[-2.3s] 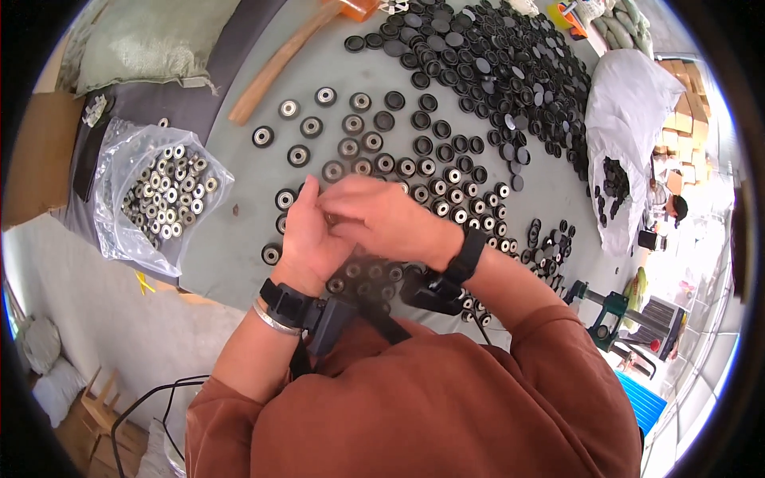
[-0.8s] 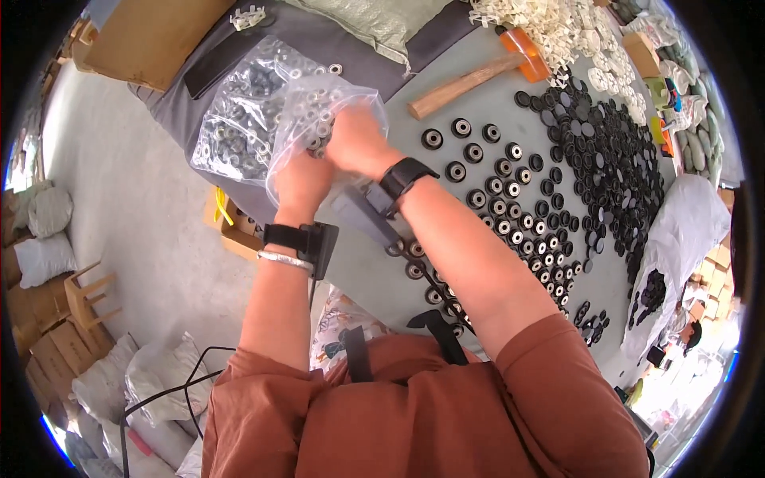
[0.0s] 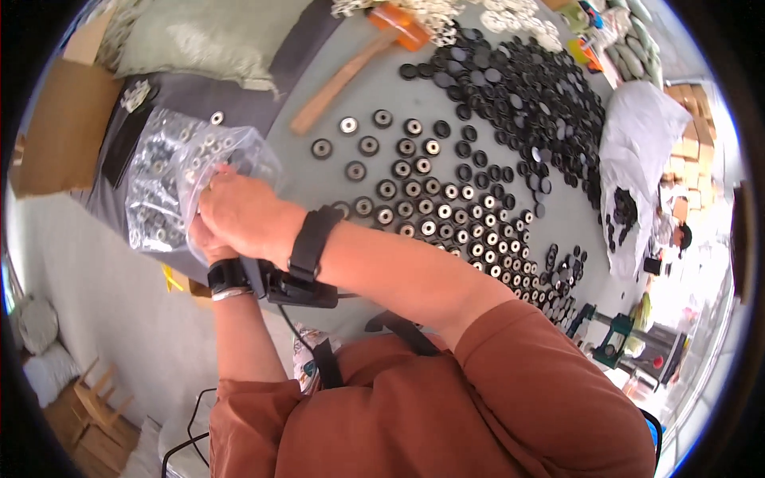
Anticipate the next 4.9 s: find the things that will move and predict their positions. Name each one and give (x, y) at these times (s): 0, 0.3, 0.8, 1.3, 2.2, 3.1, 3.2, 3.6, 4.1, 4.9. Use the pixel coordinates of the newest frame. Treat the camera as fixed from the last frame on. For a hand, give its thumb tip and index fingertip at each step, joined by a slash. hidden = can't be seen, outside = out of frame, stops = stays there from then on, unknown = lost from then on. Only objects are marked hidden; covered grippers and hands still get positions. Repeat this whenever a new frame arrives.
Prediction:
handful of metal bearings: hidden (220, 214) (289, 249) (337, 241) (399, 234) (407, 242) (407, 241) (406, 242) (405, 231) (412, 228)
metal bearing: hidden (393, 152) (442, 129) (439, 140) hidden hidden hidden hidden hidden hidden
metal bearing: hidden hidden hidden hidden hidden hidden hidden (468, 149) (460, 160) (459, 162)
left hand: (191, 188)/(206, 175) (202, 193)/(210, 187) (266, 216)/(282, 218) (318, 204)/(336, 211) (386, 199)/(405, 205) (402, 204)/(427, 206) (403, 204)/(427, 207) (400, 207)/(423, 216) (395, 197)/(422, 200) (406, 196)/(429, 200)
right hand: (215, 213)/(220, 207) (404, 144)/(390, 144) (440, 136)/(443, 121) (444, 155)/(442, 149) (474, 182)/(481, 166) (426, 230)/(430, 222) (430, 232)/(434, 227) (461, 152)/(463, 143) (451, 167)/(458, 159) (480, 163)/(482, 153)

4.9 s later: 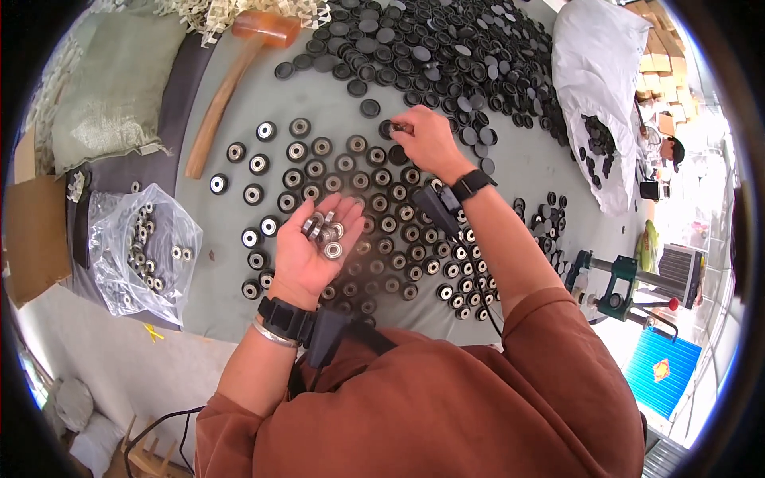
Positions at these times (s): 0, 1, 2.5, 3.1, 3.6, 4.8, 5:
handful of metal bearings: (324, 232) (332, 218) (327, 224) (337, 216) (337, 226) (367, 225) (370, 217)
metal bearing: hidden hidden (368, 109) (357, 123) stops
left hand: (309, 201)/(335, 197) (318, 189)/(344, 183) (314, 187)/(342, 179) (324, 187)/(357, 176) (325, 193)/(351, 186) (356, 196)/(384, 193) (356, 188)/(385, 183)
right hand: (395, 134)/(395, 122) (401, 165)/(398, 150) (371, 129)/(374, 122) (358, 217)/(356, 207) (412, 145)/(417, 139) (423, 168)/(425, 159) (413, 180)/(414, 165)

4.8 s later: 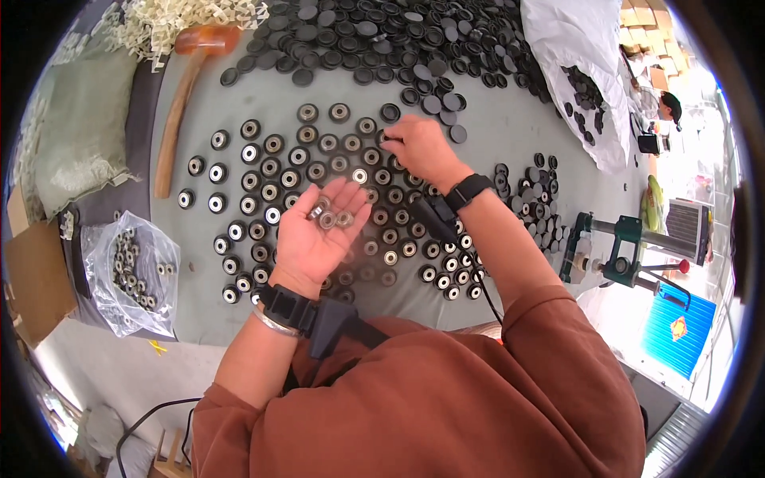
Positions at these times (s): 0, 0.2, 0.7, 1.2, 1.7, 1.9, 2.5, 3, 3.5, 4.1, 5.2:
handful of metal bearings: (330, 215) (333, 206) (331, 205) (326, 205) (343, 209) (335, 205) (262, 201) (247, 230) (239, 238) (230, 212) hidden
black plastic cap: hidden hidden (247, 64) (247, 64) (247, 64) (247, 64) (247, 64) (247, 64) (244, 64) (240, 94) (240, 94)
black plastic cap: hidden hidden (230, 76) (230, 76) (230, 76) (230, 76) (230, 76) (230, 76) (234, 79) (222, 109) (222, 109)
metal bearing: hidden hidden hidden hidden (422, 145) (406, 141) hidden hidden hidden hidden hidden
left hand: (315, 187)/(342, 181) (314, 179)/(343, 170) (321, 179)/(348, 171) (314, 178)/(347, 167) (325, 183)/(356, 178) (321, 182)/(350, 179) (253, 177)/(268, 168) (236, 210)/(250, 202) (229, 216)/(239, 208) (205, 202)/(234, 179) (191, 220)/(213, 200)
right hand: (388, 146)/(390, 137) (372, 162)/(371, 146) (390, 117)/(392, 105) (359, 164)/(366, 145) (415, 153)/(421, 141) (403, 149)/(413, 142) (308, 70)/(314, 55) (270, 70)/(268, 56) (245, 80)/(243, 73) (230, 213)/(215, 202) (217, 230)/(213, 225)

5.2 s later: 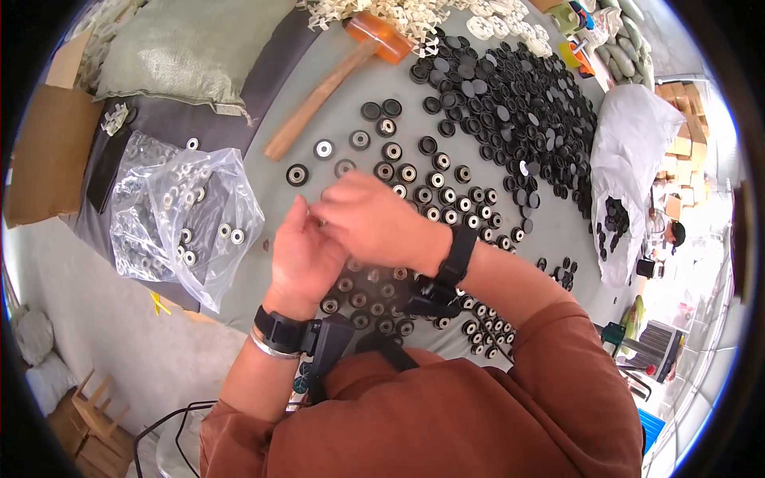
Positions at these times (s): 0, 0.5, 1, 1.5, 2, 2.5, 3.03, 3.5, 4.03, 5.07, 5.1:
clear plastic bag of bearings: (195, 222) (195, 222) (198, 204) (172, 201) (178, 210) (167, 201) (171, 218) (181, 206) (186, 222) stops
handful of metal bearings: hidden hidden hidden hidden hidden hidden (203, 219) (200, 227) (195, 237) (251, 260) (252, 260)
left hand: (302, 199)/(338, 192) (259, 222)/(299, 219) (213, 224)/(187, 206) (199, 207)/(178, 197) (206, 214)/(179, 201) (172, 207)/(183, 194) (164, 219)/(176, 201) (164, 212)/(166, 201) (180, 218)/(181, 214) (241, 232)/(244, 237) (241, 232)/(244, 237)
right hand: (337, 225)/(335, 218) (395, 109)/(391, 98) (383, 109)/(379, 99) (190, 185)/(187, 169) (187, 197)/(174, 171) (163, 199)/(172, 191) (157, 236)/(158, 229) (151, 234)/(172, 243) (433, 150)/(437, 128) (439, 151)/(443, 143) (440, 151)/(443, 142)

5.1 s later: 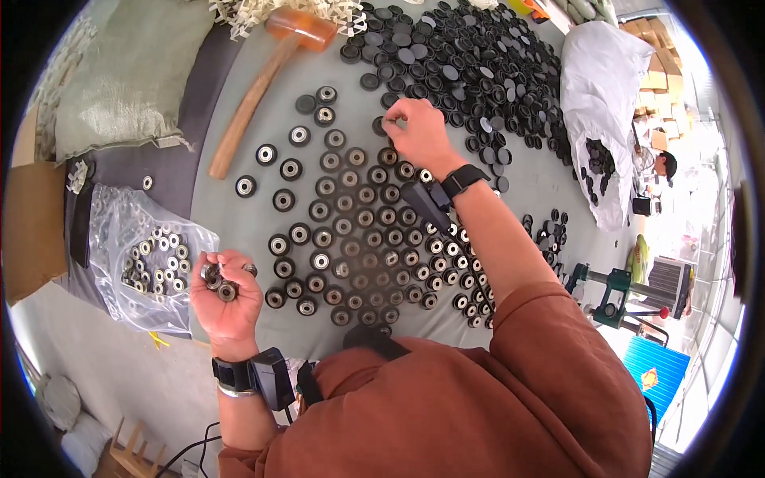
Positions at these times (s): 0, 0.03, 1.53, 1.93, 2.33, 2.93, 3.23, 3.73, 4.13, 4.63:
handful of metal bearings: (219, 281) (219, 281) (294, 227) (268, 241) (266, 248) (289, 234) (290, 234) (275, 230) (274, 240) (278, 232)
black plastic cap: (306, 104) (306, 104) (306, 104) (306, 104) (306, 104) (306, 104) (306, 104) (306, 104) (308, 103) (327, 94)
left hand: (204, 256)/(206, 260) (204, 256)/(206, 260) (281, 190)/(295, 203) (251, 213)/(257, 222) (251, 221)/(256, 228) (269, 206)/(286, 200) (269, 205)/(289, 194) (255, 207)/(269, 196) (255, 218)/(267, 207) (257, 209)/(272, 198)
right hand: (389, 127)/(391, 118) (389, 126)/(390, 116) (321, 225)/(322, 216) (395, 101)/(402, 87) (389, 116)/(390, 98) (322, 205)/(319, 190) (318, 229)/(301, 217) (321, 108)/(324, 110) (319, 119)/(317, 114) (344, 112)/(338, 105)

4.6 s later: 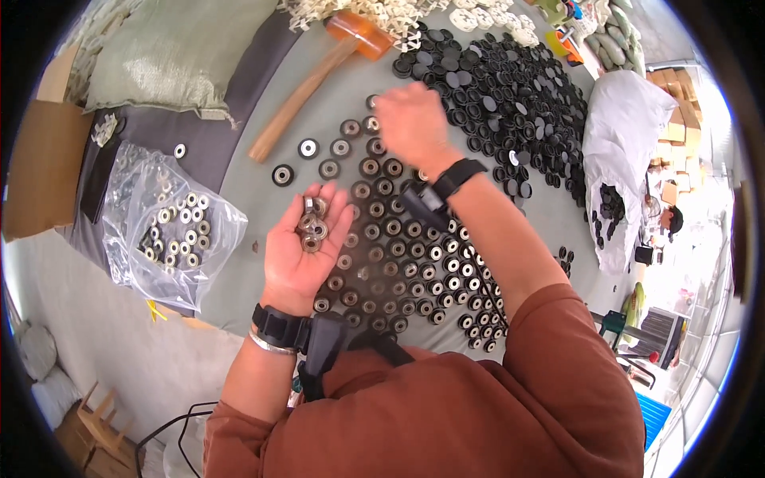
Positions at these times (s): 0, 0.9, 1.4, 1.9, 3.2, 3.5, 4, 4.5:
handful of metal bearings: (312, 223) (338, 229) (338, 234) (336, 234) (358, 235) (352, 241) (349, 238) (343, 244)
black plastic cap: hidden hidden hidden (412, 109) (413, 126) (413, 126) (413, 126) hidden
black plastic cap: hidden hidden hidden hidden (427, 96) (427, 96) (427, 96) (401, 102)
left hand: (295, 197)/(313, 189) (325, 201)/(344, 191) (324, 204)/(340, 196) (321, 206)/(337, 196) (352, 205)/(376, 201) (342, 210)/(365, 204) (339, 208)/(362, 201) (331, 213)/(353, 206)
right hand: (391, 122)/(387, 114) (403, 158)/(404, 143) (402, 140)/(409, 131) (411, 116)/(416, 109) (401, 186)/(402, 169) (416, 134)/(424, 123) (416, 145)/(418, 133) (404, 101)/(407, 100)

